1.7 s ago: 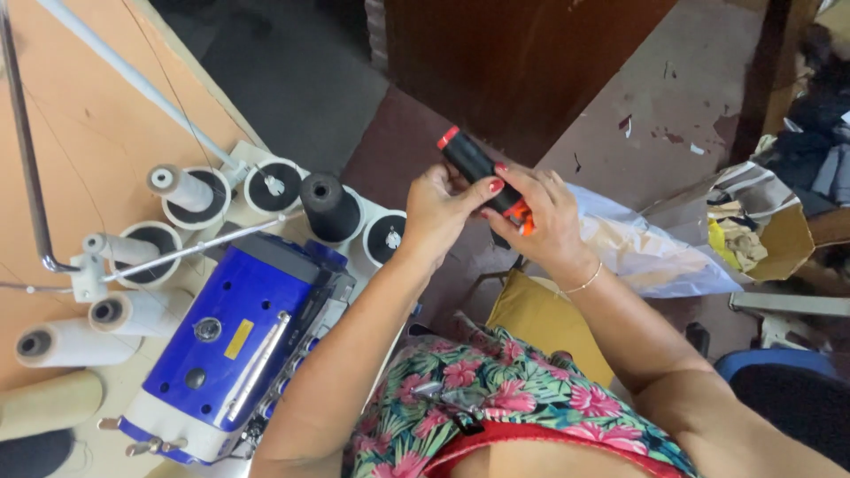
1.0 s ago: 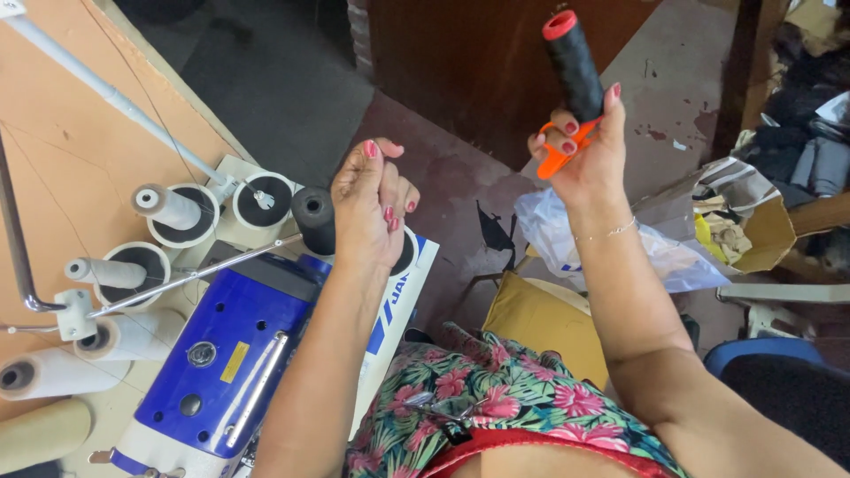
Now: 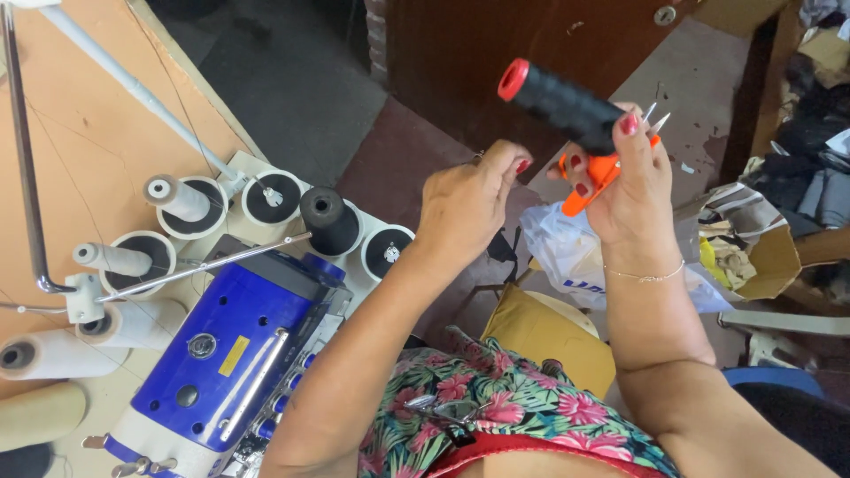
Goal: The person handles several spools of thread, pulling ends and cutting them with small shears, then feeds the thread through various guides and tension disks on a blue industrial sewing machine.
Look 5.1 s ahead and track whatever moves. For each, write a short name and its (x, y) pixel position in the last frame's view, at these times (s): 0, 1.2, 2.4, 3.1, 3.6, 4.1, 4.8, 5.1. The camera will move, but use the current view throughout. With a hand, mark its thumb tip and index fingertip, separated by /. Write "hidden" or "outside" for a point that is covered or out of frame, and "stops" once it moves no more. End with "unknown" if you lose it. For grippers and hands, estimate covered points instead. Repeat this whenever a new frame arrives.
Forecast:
small black thread spool with red core: (564, 106) (574, 101) (478, 162) (462, 217) (465, 229) (461, 226) outside outside
orange thread snips: (604, 173) (592, 163) (539, 174) (544, 144) (516, 160) (495, 141) (352, 452) outside
left hand: (517, 165)/(519, 161) (479, 184)/(495, 167) (510, 202)/(461, 142) (490, 232)/(471, 184) (486, 246)/(450, 155) (473, 255)/(413, 141) outside outside
right hand: (631, 116)/(593, 116) (598, 154)/(593, 118) (503, 192)/(513, 144) (527, 183)/(525, 117) (483, 176)/(489, 147) (474, 158)/(478, 125) outside/(365, 474) outside

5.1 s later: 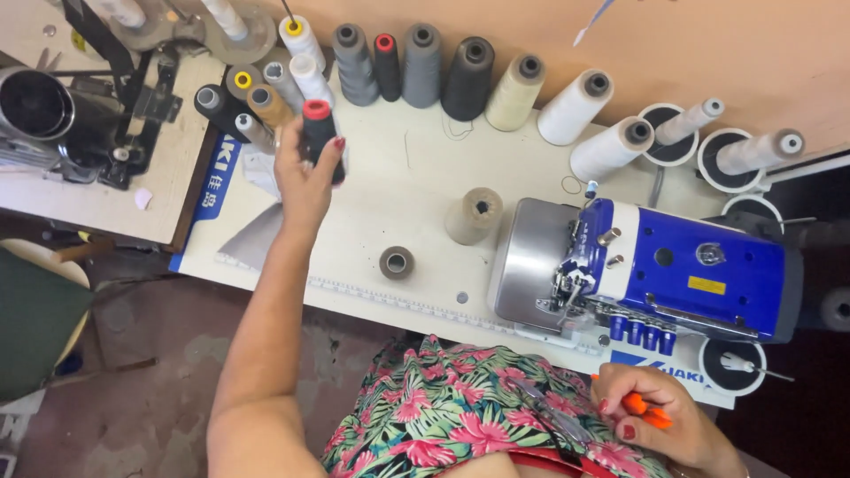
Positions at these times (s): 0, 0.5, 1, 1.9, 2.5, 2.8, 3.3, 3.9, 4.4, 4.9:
small black thread spool with red core: (321, 138) (375, 21) outside (371, 73) outside outside (395, 14) (395, 14) (395, 14) hidden
orange thread snips: (643, 409) (583, 387) (580, 389) (598, 424) (593, 425) (584, 425) (585, 424) (570, 416) (688, 370) (738, 437)
light beige thread cone: (396, 263) (396, 263) (396, 263) (396, 263) (396, 263) (396, 263) (396, 263) (399, 263) (570, 210) (750, 347)
left hand: (338, 140)/(321, 122) (387, 46)/(374, 18) (387, 24)/outside (383, 97)/(366, 81) (347, 8)/outside (349, 2)/outside (359, 29)/outside (404, 278)/(399, 236) (527, 227)/(515, 142) (700, 325)/(734, 243)
right hand: (616, 428)/(608, 417) (553, 397)/(548, 393) (551, 398)/(543, 391) (565, 427)/(561, 422) (558, 430)/(555, 424) (555, 435)/(548, 424) (554, 432)/(541, 419) (546, 433)/(523, 408) (640, 353)/(672, 302) (754, 425)/(718, 352)

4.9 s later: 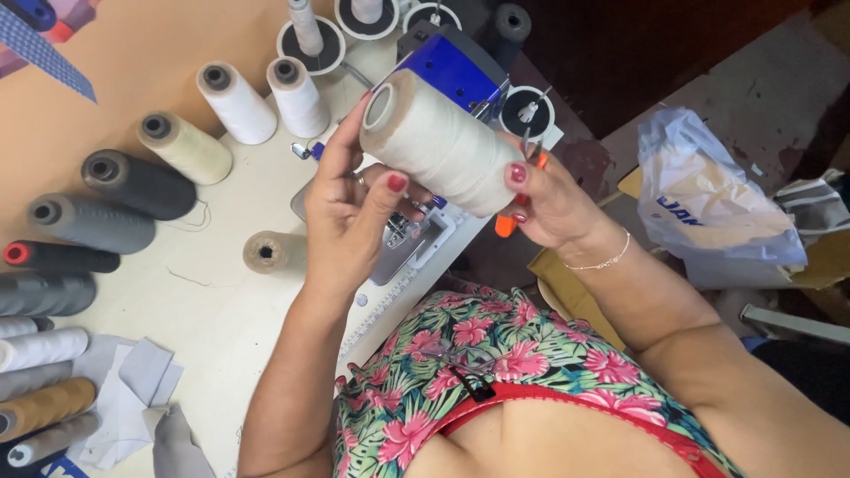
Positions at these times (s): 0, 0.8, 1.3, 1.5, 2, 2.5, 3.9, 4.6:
orange thread snips: (521, 186) (511, 221) (512, 227) (516, 228) (616, 235) (720, 138) outside outside
light beige thread cone: (441, 143) (466, 137) (471, 146) (473, 147) (552, 237) (816, 74) outside outside
left hand: (398, 173)/(354, 96) (448, 170)/(440, 157) (432, 174)/(437, 171) (394, 172)/(399, 167) (477, 238)/(492, 234) (730, 232)/(757, 216) (537, 21)/(531, 13) outside
right hand: (508, 174)/(461, 151) (507, 187)/(469, 161) (509, 197)/(469, 174) (525, 189)/(472, 170) (606, 241)/(560, 208) (740, 129)/(737, 75) outside outside

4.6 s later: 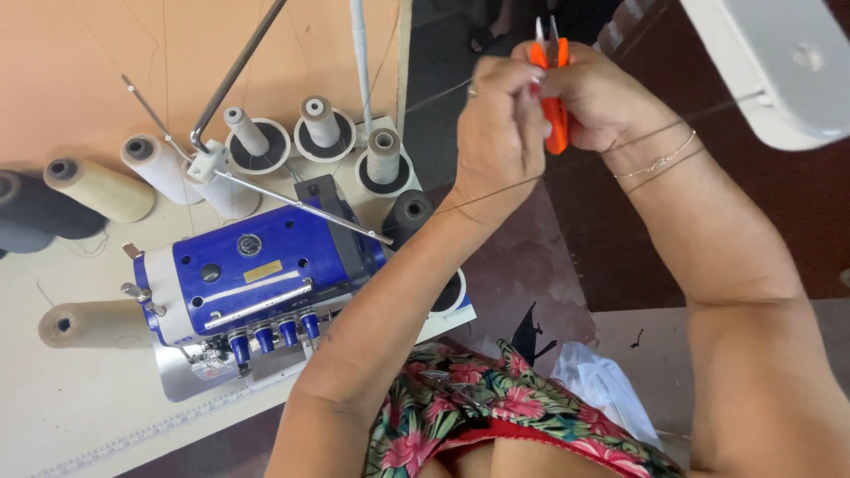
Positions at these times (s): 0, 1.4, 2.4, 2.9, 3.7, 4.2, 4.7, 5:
orange thread snips: (550, 82) (710, 39) (640, 27) (598, 19) hidden hidden (575, 103) (626, 103)
left hand: (527, 97)/(536, 85) (530, 85)/(517, 87) (505, 94)/(522, 98) (500, 86)/(504, 95) (496, 84)/(506, 94) (492, 76)/(508, 88) (505, 81)/(499, 65) (496, 82)/(493, 84)
right hand: (509, 78)/(522, 91) (660, 32)/(660, 26) (589, 106)/(595, 116) (571, 37)/(590, 79) (556, 41)/(586, 85) (585, 115)/(584, 120) (519, 120)/(536, 119) (579, 88)/(587, 100)

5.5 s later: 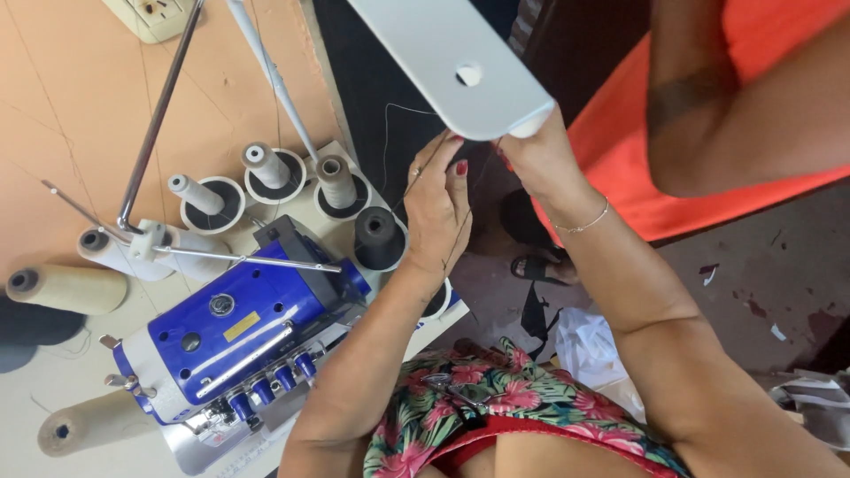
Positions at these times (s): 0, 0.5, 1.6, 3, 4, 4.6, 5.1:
orange thread snips: hidden hidden (467, 199) (446, 216) outside outside outside
large black thread cone: (379, 238) (379, 238) (379, 238) (380, 225) outside outside outside
left hand: (458, 161)/(463, 137) (461, 134)/(440, 100) (462, 281)/(454, 286) (403, 242)/(370, 203) outside/(379, 449) outside outside
right hand: (492, 133)/(499, 130) (494, 122)/(496, 104) (460, 206)/(467, 190) (435, 225)/(441, 208) outside/(486, 422) outside outside

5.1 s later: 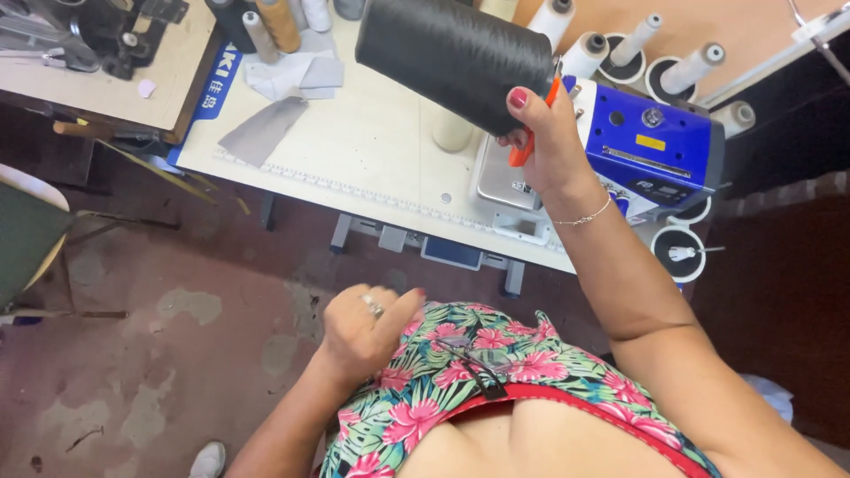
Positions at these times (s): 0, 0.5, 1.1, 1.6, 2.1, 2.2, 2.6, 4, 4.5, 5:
orange thread snips: (538, 117) (506, 141) (442, 223) (472, 220) (455, 199) (446, 184) outside (673, 154) (687, 266) outside
large black thread cone: (454, 60) (407, 127) (386, 270) (389, 273) (376, 196) (365, 171) (278, 106) (499, 18) (504, 24) (504, 24)
pale yellow thread cone: (498, 8) (498, 8) (498, 8) (498, 8) (498, 8) (498, 8) (488, 15) (603, 135) (605, 193) (612, 465)
left hand: (414, 308)/(418, 295) (287, 353)/(237, 320) (306, 261)/(318, 267) (326, 248)/(343, 260) (369, 213)/(301, 168) (352, 176)/(285, 132) (279, 112)/(211, 67) (501, 17)/outside (506, 210)/(523, 193) (591, 275)/(577, 306)
right hand: (509, 95)/(493, 78) (459, 163)/(455, 79) (425, 269)/(397, 188) (448, 263)/(410, 190) (421, 222)/(426, 152) (414, 213)/(418, 141) outside (639, 126)/(702, 119) (610, 222)/(713, 211) outside/(718, 467)

